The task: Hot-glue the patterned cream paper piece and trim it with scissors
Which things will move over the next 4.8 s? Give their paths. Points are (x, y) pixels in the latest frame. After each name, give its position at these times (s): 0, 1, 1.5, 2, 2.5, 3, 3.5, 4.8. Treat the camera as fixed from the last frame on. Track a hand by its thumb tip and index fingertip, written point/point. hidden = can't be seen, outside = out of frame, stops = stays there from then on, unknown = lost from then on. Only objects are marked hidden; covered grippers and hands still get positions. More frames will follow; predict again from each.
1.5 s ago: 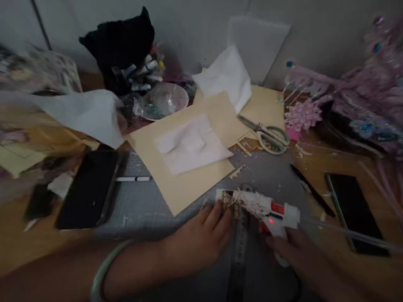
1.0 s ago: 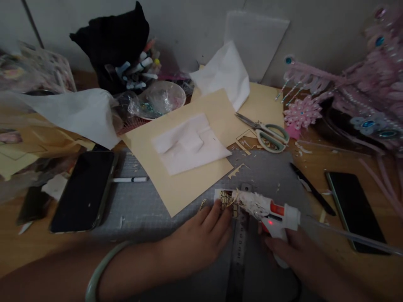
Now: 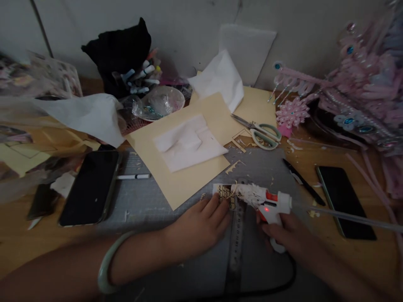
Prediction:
white hot glue gun: (266, 200) (267, 205) (269, 207) (271, 206) (274, 208) (277, 209) (277, 209) (280, 195)
right hand: (262, 226)/(259, 225) (262, 231)/(260, 228) (264, 232)/(262, 231) (266, 231)/(264, 233) (267, 233)/(265, 233) (270, 233)/(266, 233) (269, 235)/(267, 234) (270, 219)/(267, 227)

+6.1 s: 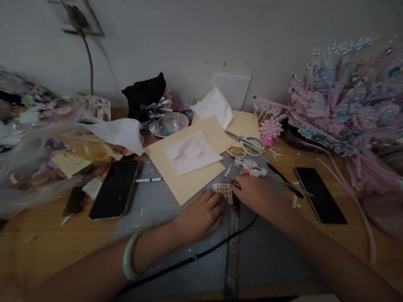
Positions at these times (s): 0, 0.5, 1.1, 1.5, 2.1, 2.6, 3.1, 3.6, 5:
patterned cream paper piece: (223, 193) (223, 192) (224, 194) (222, 195) (216, 195) (216, 201) stops
left hand: (220, 219)/(228, 203) (220, 218)/(229, 204) (223, 199)/(214, 174) (225, 197)/(223, 191) (219, 193)/(221, 192) (219, 201)/(218, 197) (218, 201)/(218, 198) (218, 201)/(218, 198) (221, 204)/(219, 201)
right hand: (233, 183)/(233, 183) (233, 184)/(233, 186) (232, 185)/(230, 186) (232, 186)/(231, 188) (236, 176)/(228, 181) (226, 186)/(223, 186) (231, 203)/(241, 211) (294, 143)/(293, 147) (227, 203)/(225, 206)

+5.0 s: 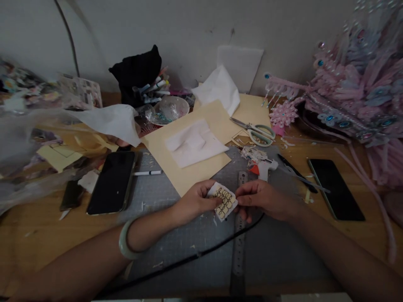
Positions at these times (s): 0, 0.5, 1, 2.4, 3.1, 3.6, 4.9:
patterned cream paper piece: (223, 201) (222, 201) (221, 198) (219, 203) (219, 205) (219, 209) (219, 213)
left hand: (228, 203)/(225, 198) (229, 202)/(225, 198) (229, 199)/(230, 203) (230, 203)/(228, 205) (229, 208)/(228, 210) (230, 212)/(229, 213) (230, 207)/(227, 212)
right hand: (235, 202)/(232, 204) (231, 200)/(234, 203) (231, 198)/(234, 202) (228, 202)/(230, 205) (229, 201)/(228, 205) (227, 207)/(228, 210) (228, 208)/(228, 211)

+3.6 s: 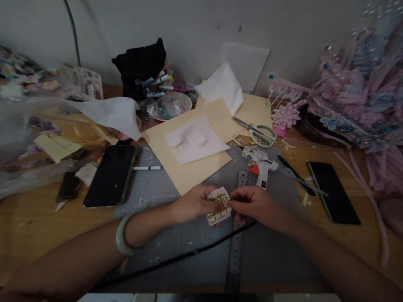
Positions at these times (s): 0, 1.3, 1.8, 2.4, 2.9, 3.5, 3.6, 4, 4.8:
patterned cream paper piece: (218, 206) (218, 210) (218, 212) (218, 212) (219, 216) (219, 211) (219, 211) (218, 213) (217, 214)
left hand: (230, 210)/(228, 211) (230, 205)/(226, 210) (230, 203)/(227, 213) (230, 204)/(229, 213) (231, 208)/(224, 220) (228, 204)/(225, 209) (228, 203)/(225, 210) (230, 205)/(223, 212) (229, 205)/(224, 213)
right hand: (226, 205)/(227, 208) (228, 206)/(227, 210) (227, 209)/(229, 210) (227, 204)/(226, 207) (225, 212)/(227, 211) (229, 199)/(227, 202) (229, 200)/(228, 203) (228, 203)/(228, 206) (229, 197)/(228, 203)

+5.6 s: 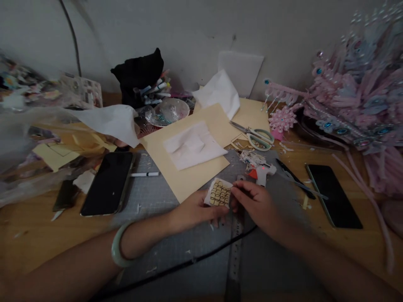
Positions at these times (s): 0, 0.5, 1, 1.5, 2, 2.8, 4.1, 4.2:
white hot glue gun: (261, 168) (261, 168) (265, 163) (267, 171) (252, 184) stops
patterned cream paper piece: (220, 194) (219, 186) (212, 185) (203, 176) (198, 173) stops
left hand: (229, 208)/(227, 208) (220, 188)/(226, 192) (216, 187)/(218, 180) (207, 176)/(206, 168) (202, 171)/(200, 164) (201, 172)/(200, 165) (204, 173)/(204, 166) (204, 173)/(204, 167)
right hand: (232, 187)/(229, 192) (254, 174)/(263, 192) (256, 175)/(259, 180) (257, 181)/(258, 195) (239, 197)/(242, 201) (238, 198)/(243, 202) (239, 197)/(238, 199) (239, 197)/(238, 197)

